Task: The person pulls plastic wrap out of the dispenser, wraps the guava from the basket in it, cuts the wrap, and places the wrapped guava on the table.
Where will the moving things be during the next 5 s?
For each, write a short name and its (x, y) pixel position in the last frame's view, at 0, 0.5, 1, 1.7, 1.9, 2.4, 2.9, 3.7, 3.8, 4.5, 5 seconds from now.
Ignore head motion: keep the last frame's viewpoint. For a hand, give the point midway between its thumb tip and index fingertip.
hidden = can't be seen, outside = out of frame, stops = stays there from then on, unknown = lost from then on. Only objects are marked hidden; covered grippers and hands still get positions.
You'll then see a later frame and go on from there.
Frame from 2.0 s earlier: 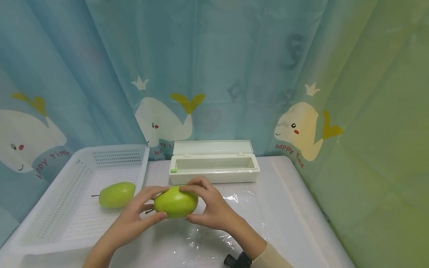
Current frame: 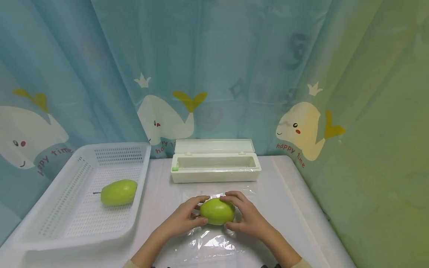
clear plastic wrap sheet: (217, 230) (217, 230) (219, 228) (218, 215) (218, 214) (219, 204) (220, 201) stops
left hand: (209, 210) (197, 231) (186, 262) (180, 241) (181, 240) (180, 223) (210, 207) (225, 198) (224, 197) (220, 193) (219, 193)
right hand: (222, 213) (230, 220) (251, 254) (250, 253) (249, 256) (252, 217) (243, 198) (246, 196) (245, 194) (228, 212) (223, 207)

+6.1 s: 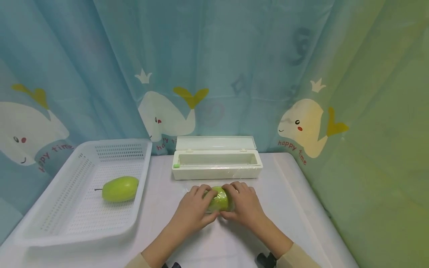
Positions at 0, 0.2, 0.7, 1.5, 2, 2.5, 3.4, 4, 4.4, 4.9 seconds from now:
green guava: (217, 199) (217, 199) (219, 197) (219, 193) (218, 191) (218, 188) (217, 184) stops
clear plastic wrap sheet: (219, 195) (219, 195) (220, 193) (219, 190) (219, 188) (218, 186) stops
left hand: (217, 203) (217, 204) (217, 199) (216, 195) (214, 192) (214, 189) (212, 185) (212, 183) (212, 183) (218, 185)
right hand: (221, 201) (222, 201) (223, 199) (223, 197) (221, 193) (223, 189) stops

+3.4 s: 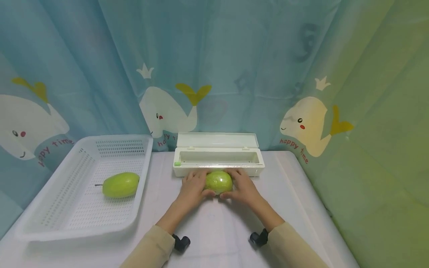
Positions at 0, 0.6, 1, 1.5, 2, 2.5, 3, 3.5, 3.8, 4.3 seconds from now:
right hand: (222, 184) (222, 184) (221, 184) (221, 185) (221, 184) (235, 189) (228, 183) (230, 175) stops

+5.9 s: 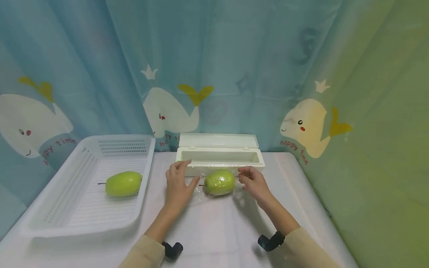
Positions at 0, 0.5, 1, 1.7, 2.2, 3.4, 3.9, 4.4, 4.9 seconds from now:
small green slide cutter: (179, 163) (179, 163) (179, 163) (179, 162) (185, 163) (202, 162) (215, 163) (223, 163) (238, 163)
left hand: (195, 169) (179, 162) stops
right hand: (239, 174) (210, 162) (188, 158) (178, 164) (185, 165) (204, 163) (215, 162) (223, 163) (239, 164)

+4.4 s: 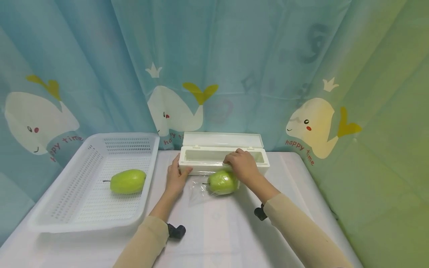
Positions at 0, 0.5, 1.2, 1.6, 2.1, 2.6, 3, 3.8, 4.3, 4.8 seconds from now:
clear plastic wrap sheet: (217, 182) (217, 182) (217, 182) (217, 182) (217, 182) (217, 182) (217, 182) (239, 191) (234, 191) (235, 190)
small green slide cutter: (227, 162) (242, 163) (253, 163) (260, 163) (265, 163) hidden hidden (265, 163) stops
left hand: (184, 161) (184, 161) (184, 161) (184, 161) (184, 160) (185, 167) (227, 170) (235, 180) (230, 176) (224, 172)
right hand: (227, 162) (243, 164) (252, 163) (261, 164) (266, 164) (254, 164) (248, 168) (243, 179) (232, 189) (223, 194)

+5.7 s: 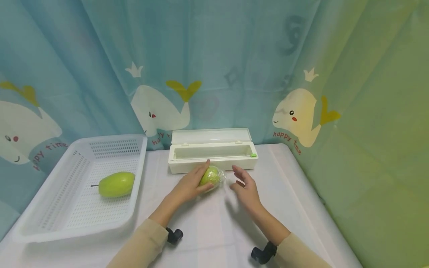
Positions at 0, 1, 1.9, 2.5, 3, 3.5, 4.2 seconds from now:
green guava: (208, 179) (208, 177) (208, 178) (209, 178) (208, 178) (208, 178) (215, 186)
left hand: (211, 172) (210, 173) (211, 176) (208, 174) (206, 177) (207, 179) (216, 185)
right hand: (230, 176) (207, 200) (220, 181) (209, 194) (229, 181) (209, 195) (221, 182)

